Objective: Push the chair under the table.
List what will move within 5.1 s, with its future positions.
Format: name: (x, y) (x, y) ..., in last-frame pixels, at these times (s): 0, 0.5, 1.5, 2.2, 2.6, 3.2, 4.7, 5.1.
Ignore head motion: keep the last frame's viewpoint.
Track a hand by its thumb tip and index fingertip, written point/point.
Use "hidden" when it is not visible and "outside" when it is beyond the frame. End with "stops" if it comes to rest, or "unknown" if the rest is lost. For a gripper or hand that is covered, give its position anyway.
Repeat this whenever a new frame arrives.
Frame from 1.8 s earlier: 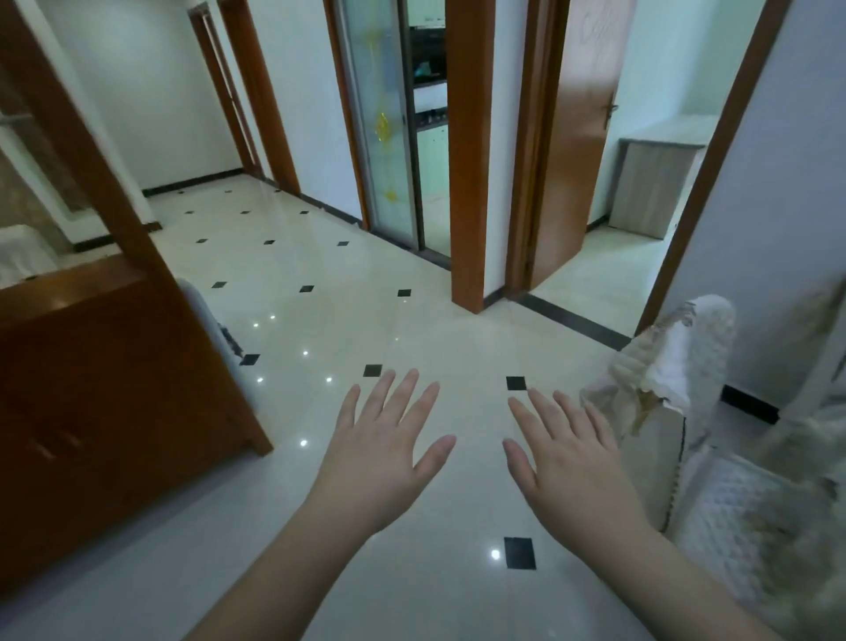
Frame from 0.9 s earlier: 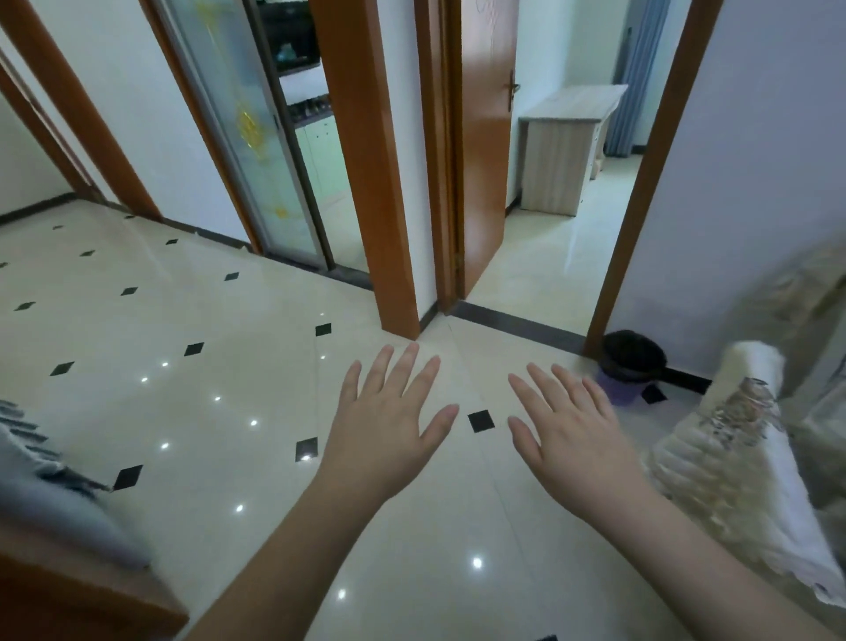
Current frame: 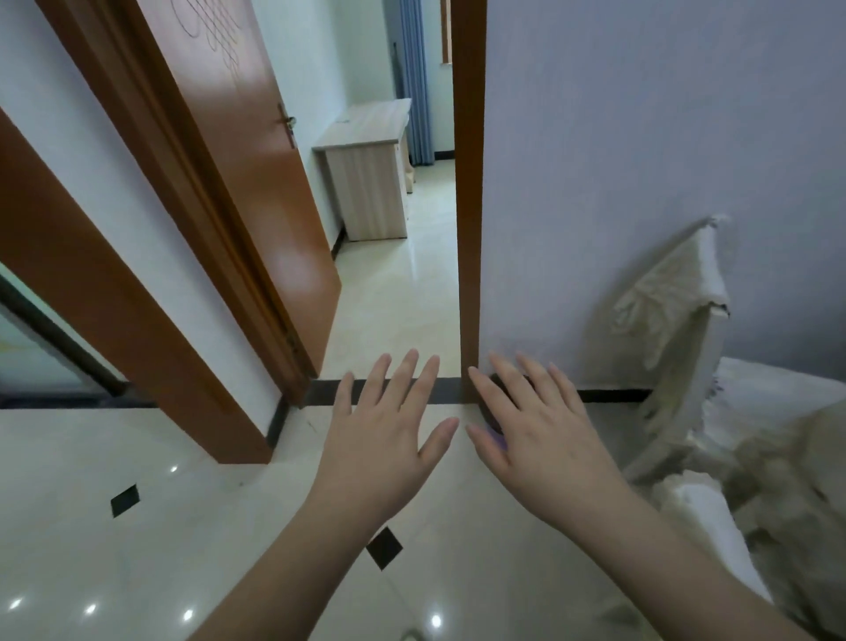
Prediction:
dining chair with quilted cream cover: (698, 346) (698, 346) (698, 346) (709, 320) (709, 327) (707, 338) (772, 335) (810, 342)
left hand: (456, 414)/(437, 347) (485, 260)/(488, 228) (665, 208)/(672, 197) (704, 236)/(712, 226) (721, 242)/(726, 227) (725, 233)/(717, 213) (815, 224)/(826, 224) outside
right hand: (474, 420)/(480, 378) (511, 294)/(531, 279) (680, 222)/(703, 213) (701, 257)/(734, 239) (690, 286)/(724, 267) (697, 277)/(716, 270) (747, 260)/(782, 259) (794, 256)/(820, 263)

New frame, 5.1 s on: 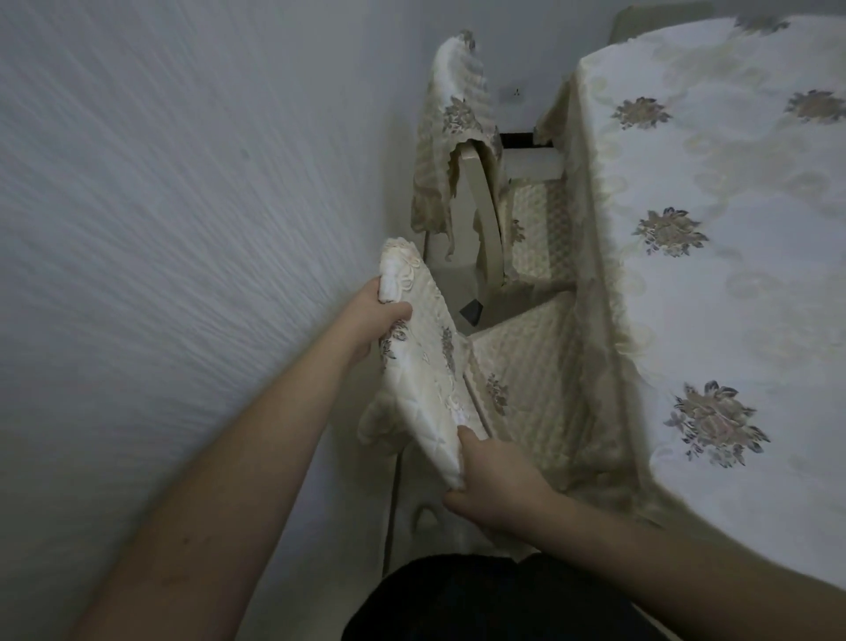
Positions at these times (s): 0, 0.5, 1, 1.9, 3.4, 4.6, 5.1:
dining chair with quilted cream cover: (456, 377) (464, 319) (470, 294) (466, 302) (483, 306) (475, 321) (475, 321)
left hand: (412, 313)/(411, 291) (439, 250)/(441, 237) (439, 224)/(443, 213) (430, 309)/(390, 259) (446, 312)/(415, 258) (443, 307)/(405, 257) (729, 492)/(766, 440)
right hand: (444, 480)/(458, 437) (423, 389)/(451, 349) (396, 348)/(430, 321) (404, 388)/(442, 341) (426, 389)/(459, 347) (559, 441)/(596, 397) outside

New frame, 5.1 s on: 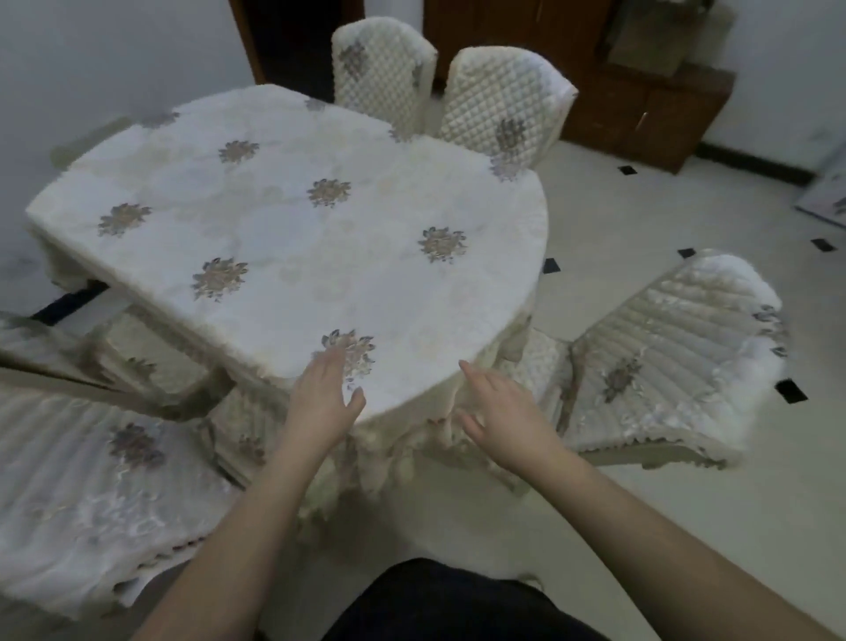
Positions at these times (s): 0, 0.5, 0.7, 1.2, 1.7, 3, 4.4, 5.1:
dining chair with quilted cream cover: (641, 377) (641, 377) (641, 377) (641, 377) (641, 377) (620, 374) (623, 391) (618, 391)
left hand: (358, 389)/(344, 346) (643, 360)/(634, 316) (705, 363)/(702, 322) (798, 321)/(777, 293) (815, 353)/(780, 304) (727, 419)/(693, 392) (723, 422)/(700, 415) (720, 426)/(696, 420)
right hand: (460, 404)/(464, 354) (758, 384)/(775, 346) (808, 390)/(818, 359) outside outside (757, 327)/(710, 297) (756, 338)/(729, 320) (750, 333)/(732, 316)

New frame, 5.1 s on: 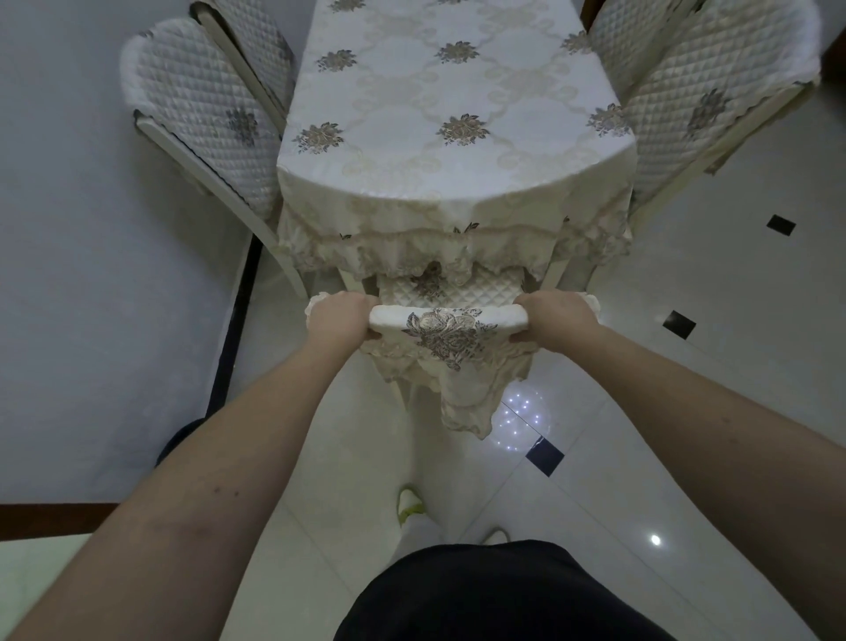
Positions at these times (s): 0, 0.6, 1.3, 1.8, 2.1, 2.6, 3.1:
left hand: (378, 329)/(372, 311) (389, 323)/(381, 305) (385, 323)/(381, 306) (392, 324)/(385, 306) (394, 329)/(388, 310) (388, 325)/(381, 307) (391, 342)/(380, 295)
right hand: (510, 334)/(522, 314) (519, 328)/(524, 305) (515, 327)/(519, 302) (526, 326)/(526, 298) (528, 327)/(530, 300) (522, 321)/(530, 298) (529, 340)/(539, 287)

